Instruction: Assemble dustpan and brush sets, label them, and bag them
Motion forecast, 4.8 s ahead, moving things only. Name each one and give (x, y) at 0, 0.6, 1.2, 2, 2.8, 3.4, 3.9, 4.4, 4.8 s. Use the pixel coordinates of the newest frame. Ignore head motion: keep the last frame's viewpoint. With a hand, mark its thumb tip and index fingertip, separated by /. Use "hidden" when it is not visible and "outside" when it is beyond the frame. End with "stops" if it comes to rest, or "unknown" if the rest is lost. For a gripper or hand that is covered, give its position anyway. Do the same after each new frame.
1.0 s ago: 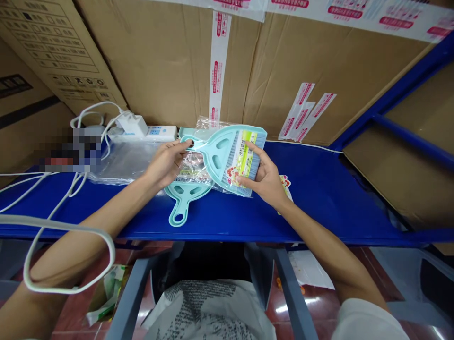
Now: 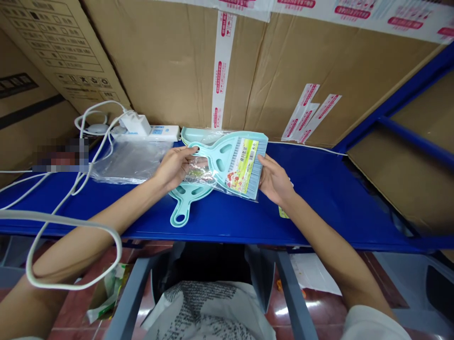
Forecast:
light blue dustpan and brush set with label: (231, 162) (226, 163) (224, 162) (224, 161) (225, 162) (307, 128) (284, 146) (278, 151) (275, 149)
clear plastic bag: (223, 165) (234, 171) (236, 169) (233, 168) (234, 167) (307, 125) (284, 143) (276, 149) (275, 147)
left hand: (200, 148)/(196, 151) (192, 146)/(191, 146) (191, 145)/(190, 145) (191, 147)/(191, 146) (193, 146)/(192, 148) (187, 136)/(197, 135) (188, 136)/(196, 136) (188, 136)/(195, 136) (183, 132)/(188, 132)
right hand: (256, 152)/(245, 148) (259, 150)/(260, 149) (257, 156)/(270, 149) (245, 169)/(243, 152) (258, 150)/(262, 147) (312, 118)/(312, 106) (284, 127)/(278, 128) (277, 157)/(282, 149) (277, 164)/(276, 156)

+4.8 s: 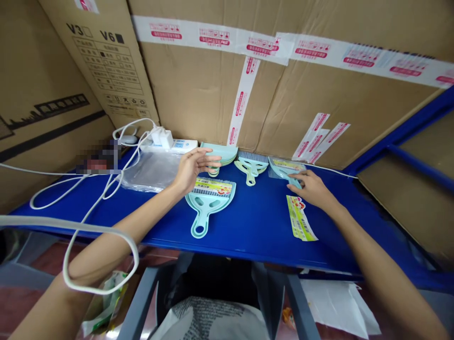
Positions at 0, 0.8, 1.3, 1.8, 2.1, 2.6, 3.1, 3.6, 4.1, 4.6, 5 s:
clear plastic bag: (286, 167) (296, 174) stops
light blue dustpan and brush set with label: (209, 199) (209, 199) (204, 203) (238, 199) (251, 178) (255, 181) (249, 187) (247, 189) (261, 175) (263, 173) (272, 166)
clear plastic bag: (152, 171) (152, 171) (152, 171) (152, 171) (152, 171) (152, 171) (152, 171) (152, 171) (152, 171) (162, 173) (204, 205)
left hand: (208, 152)/(211, 151) (192, 147)/(194, 143) (200, 160)/(207, 158) (210, 158)/(211, 155) (223, 160)/(227, 164) (229, 192)/(239, 178) (224, 187)/(236, 181) (221, 181)/(233, 177) (169, 151)/(163, 151) (156, 160)/(157, 152) (204, 194)/(202, 186)
right hand: (287, 183)/(287, 176) (223, 193)/(226, 177) (227, 212)/(232, 199) (263, 196)/(257, 185) (271, 185)/(270, 175) (275, 167)/(264, 175) (259, 192)/(255, 175) (257, 195)/(252, 174) (269, 181)/(269, 159) (270, 179)/(271, 157) (281, 174)/(281, 153)

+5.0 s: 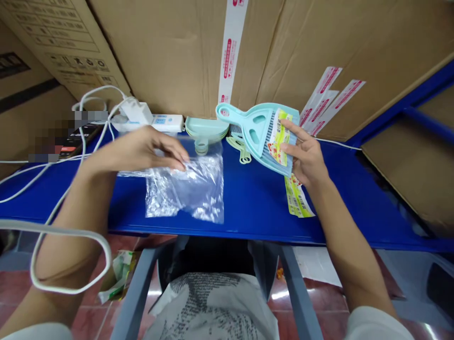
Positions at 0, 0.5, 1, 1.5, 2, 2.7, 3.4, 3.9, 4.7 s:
light blue dustpan and brush set with label: (266, 135) (258, 183) (239, 196) (236, 160) (239, 155) (238, 156) (236, 155) stops
clear plastic bag: (186, 187) (188, 211) (202, 236) (198, 164) (217, 154) (218, 154) (221, 154) (220, 156) (229, 164)
left hand: (185, 174)/(184, 165) (202, 195)/(201, 193) (219, 202)/(222, 205) (177, 114)/(174, 108) (208, 155)/(205, 140) (200, 135)/(198, 141) (199, 137)/(198, 142) stops
right hand: (277, 145)/(279, 120) (270, 184)/(254, 161) (250, 195)/(234, 174) (249, 170)/(247, 142) (249, 167)/(252, 136) (247, 171)/(249, 140) (248, 168)/(251, 141) (256, 159)/(269, 125) (263, 149)/(260, 150)

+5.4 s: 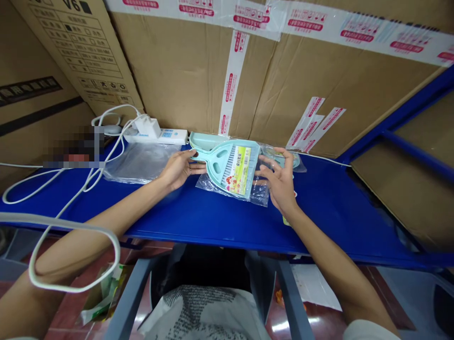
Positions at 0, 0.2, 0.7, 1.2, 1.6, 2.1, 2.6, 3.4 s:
light blue dustpan and brush set with label: (228, 166) (229, 168) (230, 169) (231, 169) (234, 168) (298, 144) (291, 150) (281, 158)
clear plastic bag: (233, 175) (233, 176) (232, 178) (233, 177) (238, 175) (298, 142) (292, 148) (283, 157)
left hand: (197, 152)/(200, 154) (198, 152)/(201, 154) (200, 151)/(201, 154) (199, 152)/(201, 155) (202, 152)/(203, 155) (200, 145)/(206, 146) (202, 147)/(205, 149) (203, 149)/(205, 151)
right hand: (260, 164)/(273, 149) (254, 168)/(260, 163) (248, 174)/(245, 162) (250, 171)/(254, 161) (251, 168)/(254, 161) (305, 143)/(306, 135) unknown

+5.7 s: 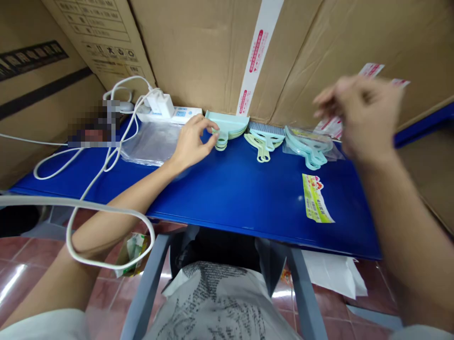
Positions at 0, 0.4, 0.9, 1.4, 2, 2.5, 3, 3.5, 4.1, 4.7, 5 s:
light blue dustpan: (228, 126) (228, 126) (211, 96) (267, 187) (212, 189) (217, 179) (219, 177) (213, 180) stops
pale green dustpan: hidden hidden (239, 112) (298, 193) (275, 193) (273, 186) stops
left hand: (221, 134)/(217, 133) (225, 144)/(217, 142) (216, 122)/(207, 128) (274, 252)/(268, 246) (203, 231)/(210, 231) (210, 221)/(213, 219) (211, 220)/(212, 219) (215, 145)/(217, 140) unknown

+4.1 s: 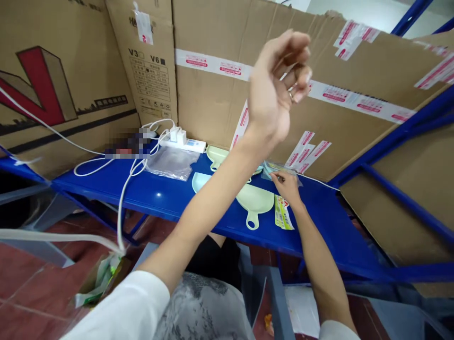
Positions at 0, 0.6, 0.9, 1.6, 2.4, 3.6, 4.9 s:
light blue hand brush: (249, 167) (249, 167) (248, 162) (250, 160) (254, 155) (212, 188) (212, 188)
left hand: (284, 53)/(291, 119) (214, 148)/(213, 151) (214, 151)/(215, 153) (232, 162)/(234, 156) (221, 150)/(218, 150) (213, 144)/(212, 146) (213, 146)/(213, 147)
right hand: (271, 174)/(269, 178) (261, 175)/(247, 170) (258, 167)/(251, 165) (271, 162)/(271, 161) (271, 161)/(272, 160) (197, 221)/(202, 199) (231, 185)/(232, 179)

